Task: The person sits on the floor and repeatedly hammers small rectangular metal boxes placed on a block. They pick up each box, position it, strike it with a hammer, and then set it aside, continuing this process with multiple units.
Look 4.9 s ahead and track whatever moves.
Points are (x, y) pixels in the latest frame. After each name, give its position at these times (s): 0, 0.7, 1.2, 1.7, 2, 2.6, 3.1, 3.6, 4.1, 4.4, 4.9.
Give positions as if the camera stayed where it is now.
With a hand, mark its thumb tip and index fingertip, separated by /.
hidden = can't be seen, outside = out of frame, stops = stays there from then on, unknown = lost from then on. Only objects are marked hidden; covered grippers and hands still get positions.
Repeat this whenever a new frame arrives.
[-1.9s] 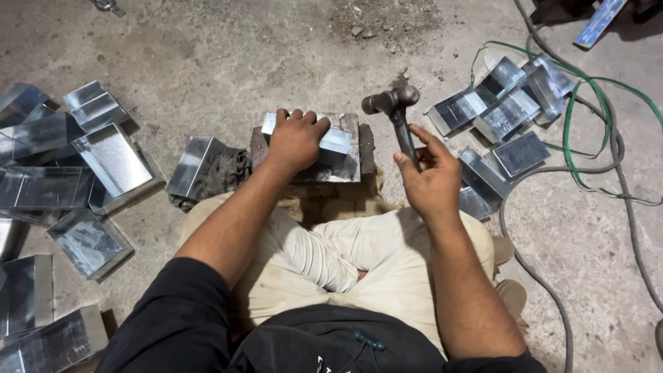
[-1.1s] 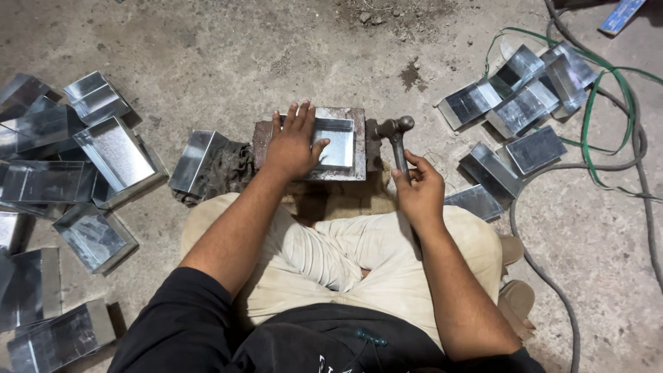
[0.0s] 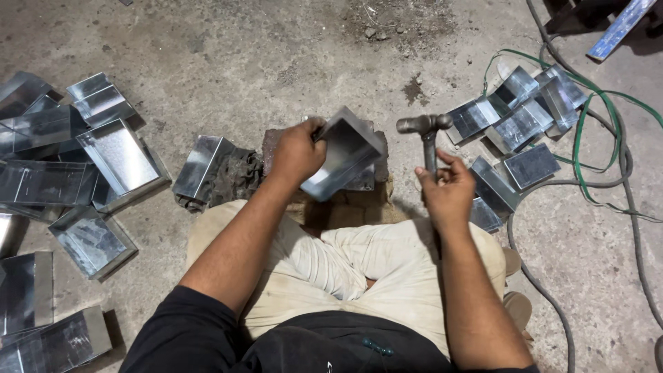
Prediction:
ball-peen hammer: (429, 151) (353, 121) (421, 153) (401, 193) (400, 192) (442, 140) (405, 170) (408, 156) (415, 172) (537, 133) (409, 172)
rectangular sheet-metal box: (341, 154) (349, 150) (342, 154) (325, 158) (326, 154) (342, 134) (339, 132) (340, 135) (324, 151) (303, 170) (313, 175)
left hand: (319, 141)/(321, 123) (334, 149)/(329, 127) (319, 143)/(313, 122) (323, 139)/(323, 136) (352, 181)/(321, 127) (352, 171)/(318, 110) (352, 170)/(315, 110) (353, 172)/(315, 112) (332, 174)/(319, 108) (320, 149)/(309, 157) (328, 175)/(307, 126)
right hand: (419, 173)/(434, 154) (366, 136)/(364, 108) (412, 170)/(425, 152) (393, 192)/(403, 182) (391, 193)/(400, 181) (437, 167)/(451, 144) (407, 190)/(412, 165) (405, 184)/(411, 160) (411, 195)/(420, 171) (510, 166)/(529, 147) (404, 192)/(412, 170)

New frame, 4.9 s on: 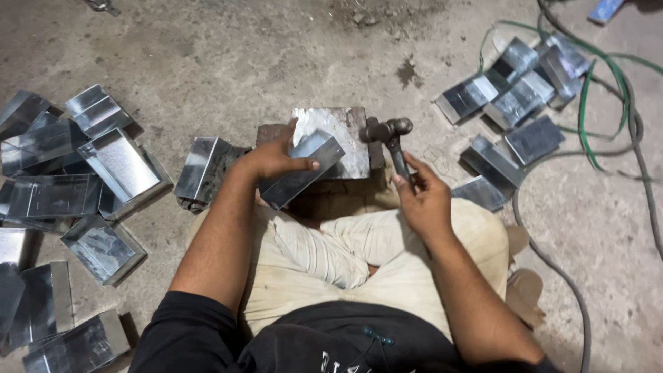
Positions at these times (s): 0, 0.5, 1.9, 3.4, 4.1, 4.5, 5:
ball-peen hammer: (398, 157) (393, 144) (377, 154) (369, 159) (418, 107) (357, 86) (435, 60)
rectangular sheet-metal box: (301, 169) (302, 143) (303, 150) (299, 152) (330, 138) (341, 142) (300, 133)
left hand: (316, 168)/(292, 119) (314, 174)/(309, 114) (303, 182)/(324, 134) (298, 148)/(303, 140) (308, 142)/(304, 120) (315, 146)/(311, 123) (299, 131)/(310, 121)
right hand: (395, 180)/(402, 155) (388, 169)/(395, 153) (377, 172)/(383, 157) (375, 179)/(377, 153) (418, 145)/(429, 112) (354, 118)/(354, 91) (427, 113)/(448, 72)

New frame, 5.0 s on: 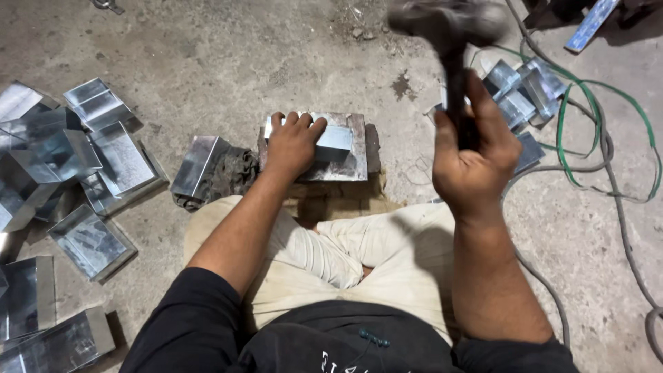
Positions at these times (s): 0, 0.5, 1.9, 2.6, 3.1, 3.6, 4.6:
ball-peen hammer: (456, 75) (394, 130) (515, 114) (375, 159) (631, 147) (419, 140) (411, 151)
rectangular sheet-metal box: (312, 139) (313, 140) (298, 164) (303, 161) (340, 133) (325, 128) (308, 148)
left hand: (311, 137)/(322, 128) (315, 137)/(324, 131) (310, 150)/(287, 135) (314, 150)/(293, 134) (336, 172)/(319, 111) (329, 169)/(304, 113) (318, 176)/(304, 121)
right hand: (445, 121)/(468, 85) (392, 155)/(399, 133) (494, 149)/(518, 129) (379, 174)/(384, 154) (593, 156)/(617, 144) (422, 179)/(432, 156) (408, 179)/(417, 158)

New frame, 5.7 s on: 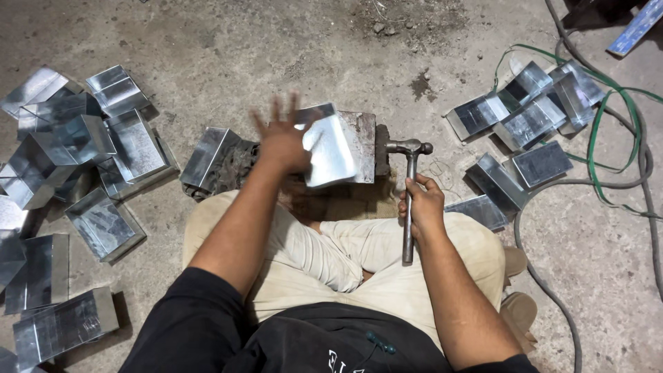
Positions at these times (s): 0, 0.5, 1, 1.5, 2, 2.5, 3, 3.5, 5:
ball-peen hammer: (410, 181) (400, 181) (392, 225) (370, 189) (389, 180) (388, 184) (387, 190) (466, 130) (419, 118)
rectangular sheet-metal box: (325, 145) (315, 141) (359, 159) (480, 117) stops
rectangular sheet-metal box: (208, 159) (208, 159) (208, 159) (208, 159) (219, 146) (203, 138) (256, 125) (312, 139) (341, 158)
left hand: (306, 169)/(312, 111) (325, 173)/(308, 112) (347, 189)/(381, 139) (324, 132)/(326, 102) (226, 167)/(190, 150) (211, 149)/(172, 133) (237, 123)/(231, 105) (324, 136)/(328, 131) (326, 142)/(324, 123)
right hand: (408, 179)/(411, 176) (392, 183)/(399, 177) (363, 189)/(368, 175) (359, 196)/(371, 178) (384, 185)/(396, 173) (382, 190)/(393, 178) (381, 192)/(387, 180) (445, 163)/(461, 143) (412, 149)/(427, 117)

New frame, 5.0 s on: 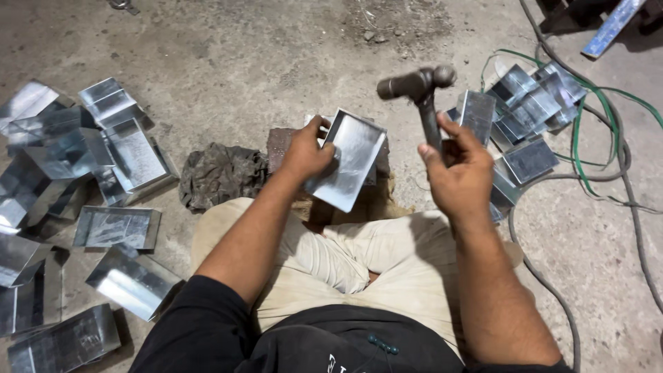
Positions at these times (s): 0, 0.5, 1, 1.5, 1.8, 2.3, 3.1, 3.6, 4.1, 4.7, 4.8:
ball-peen hammer: (428, 119) (462, 135) (404, 153) (399, 160) (376, 141) (414, 153) (363, 117) (367, 108) (433, 140) (400, 192) (402, 193)
rectangular sheet-metal box: (347, 160) (324, 139) (327, 140) (326, 149) (323, 148) (326, 160) (351, 145) (353, 146) (344, 161) (317, 142) (318, 139)
left hand: (330, 145)/(327, 126) (340, 141)/(329, 110) (340, 143)/(330, 113) (333, 154)/(326, 117) (328, 156)/(325, 118) (324, 139)/(326, 132) (338, 144)/(333, 119) (336, 146)/(331, 122) (330, 146)/(328, 127) (304, 129)/(282, 109) (283, 123)/(263, 101)
right hand: (421, 149)/(435, 118) (447, 170)/(460, 160) (403, 180)/(412, 160) (400, 178)/(406, 156) (377, 156)/(382, 144) (409, 168)/(419, 150) (383, 136)/(381, 112) (372, 135)/(376, 107) (425, 163)/(438, 143) (393, 196)/(399, 186) (394, 196)/(400, 186)

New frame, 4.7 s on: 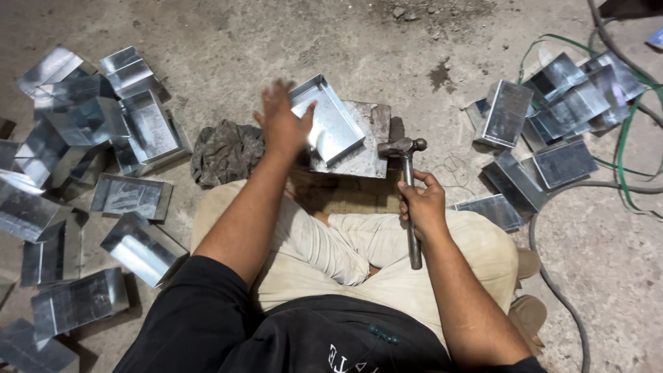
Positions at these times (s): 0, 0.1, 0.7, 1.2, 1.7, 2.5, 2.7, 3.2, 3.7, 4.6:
ball-peen hammer: (408, 180) (410, 181) (415, 168) (421, 149) (433, 167) (495, 135) (441, 128) (416, 141) (430, 144) (428, 134)
rectangular sheet-metal box: (323, 121) (324, 118) (338, 132) (339, 128) (343, 130) (356, 101) (356, 98) (357, 99) (328, 133) (332, 146)
left hand: (314, 107)/(293, 86) (293, 100)/(273, 76) (339, 112)/(331, 115) (345, 107)/(335, 110) (356, 164)/(354, 113) (368, 142)/(336, 80) (367, 140)/(334, 80) (367, 140)/(337, 78) (356, 135)/(331, 96) (334, 120)/(333, 119)
right hand: (400, 183)/(408, 173) (401, 184)/(409, 173) (409, 181)/(421, 161) (418, 166)/(428, 148) (427, 186)/(440, 163) (440, 160)/(453, 142) (438, 160)/(452, 141) (419, 166)/(430, 144) (428, 171)/(440, 149) (421, 156)/(435, 137)

